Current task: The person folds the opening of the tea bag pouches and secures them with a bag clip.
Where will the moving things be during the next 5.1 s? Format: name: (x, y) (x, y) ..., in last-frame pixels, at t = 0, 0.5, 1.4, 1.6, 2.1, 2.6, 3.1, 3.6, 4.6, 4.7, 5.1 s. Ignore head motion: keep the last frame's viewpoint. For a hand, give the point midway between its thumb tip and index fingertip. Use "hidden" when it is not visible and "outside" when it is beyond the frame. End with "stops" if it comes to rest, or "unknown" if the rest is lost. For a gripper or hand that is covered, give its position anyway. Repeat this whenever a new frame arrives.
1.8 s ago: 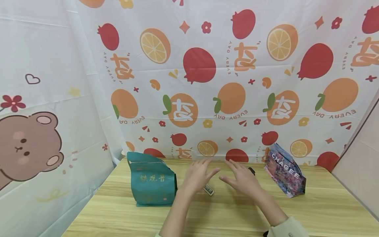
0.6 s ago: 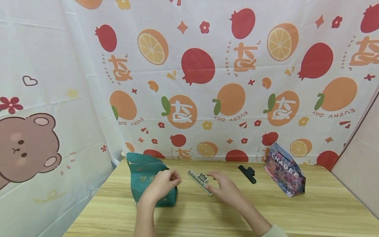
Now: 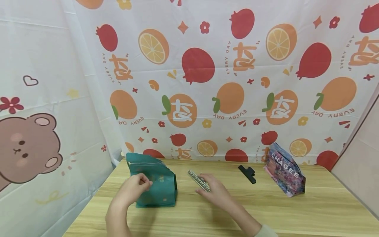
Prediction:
teal tea pouch: (152, 181) (152, 181) (153, 180) (153, 180) (157, 180) (163, 180) (168, 179) (169, 177) stops
left hand: (139, 186) (122, 182) (128, 175) (128, 175) (132, 175) (137, 174) (142, 172) (145, 169) (159, 156) stops
right hand: (186, 184) (172, 178) (161, 179) (162, 180) (166, 180) (171, 180) (177, 179) (177, 176) (175, 166) (175, 165) (172, 163)

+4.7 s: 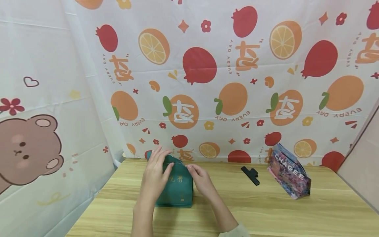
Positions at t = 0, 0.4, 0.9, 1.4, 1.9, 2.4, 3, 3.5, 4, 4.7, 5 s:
left hand: (162, 159) (163, 159) (168, 160) (167, 161) (165, 161) (165, 162) (169, 167) stops

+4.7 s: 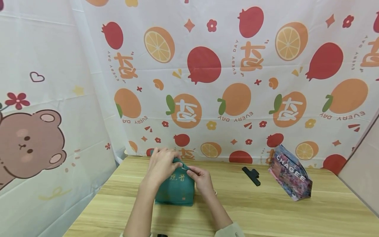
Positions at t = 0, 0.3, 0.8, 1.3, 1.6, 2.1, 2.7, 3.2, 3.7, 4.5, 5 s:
left hand: (171, 164) (171, 165) (171, 166) (171, 167) (171, 164) (169, 161) (166, 159) (167, 158) (167, 157) (168, 159) (169, 162)
right hand: (176, 170) (177, 172) (178, 173) (177, 171) (171, 166) stops

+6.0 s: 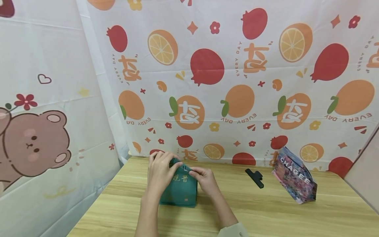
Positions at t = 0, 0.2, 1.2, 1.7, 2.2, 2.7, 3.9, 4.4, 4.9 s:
right hand: (178, 172) (180, 174) (171, 170) (169, 167) (169, 162) (169, 164) (170, 165) stops

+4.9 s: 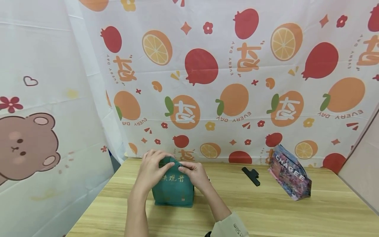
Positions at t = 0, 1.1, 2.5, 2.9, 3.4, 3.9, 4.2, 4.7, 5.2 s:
white piano-key bag clip: hidden hidden (205, 185) (206, 185) (206, 184) (208, 182) (208, 181) (206, 172) (203, 164)
right hand: (167, 166) (169, 167) (195, 181) (197, 180) (196, 181) (197, 176) (197, 175) (197, 167) (197, 159)

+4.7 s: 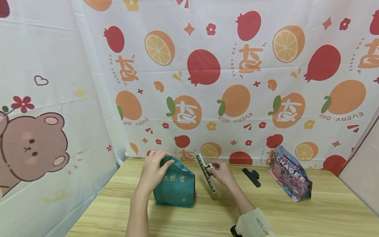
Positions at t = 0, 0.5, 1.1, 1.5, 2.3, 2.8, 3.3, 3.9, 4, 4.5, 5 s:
white piano-key bag clip: (207, 173) (204, 165) (201, 160) (199, 157) (195, 151) (193, 151) (192, 153) (187, 160) (187, 160) (185, 162) (182, 163)
right hand: (198, 167) (198, 160) (195, 155) (194, 153) (191, 148) (189, 148) (187, 150) (183, 155) (182, 156) (181, 159) (177, 158)

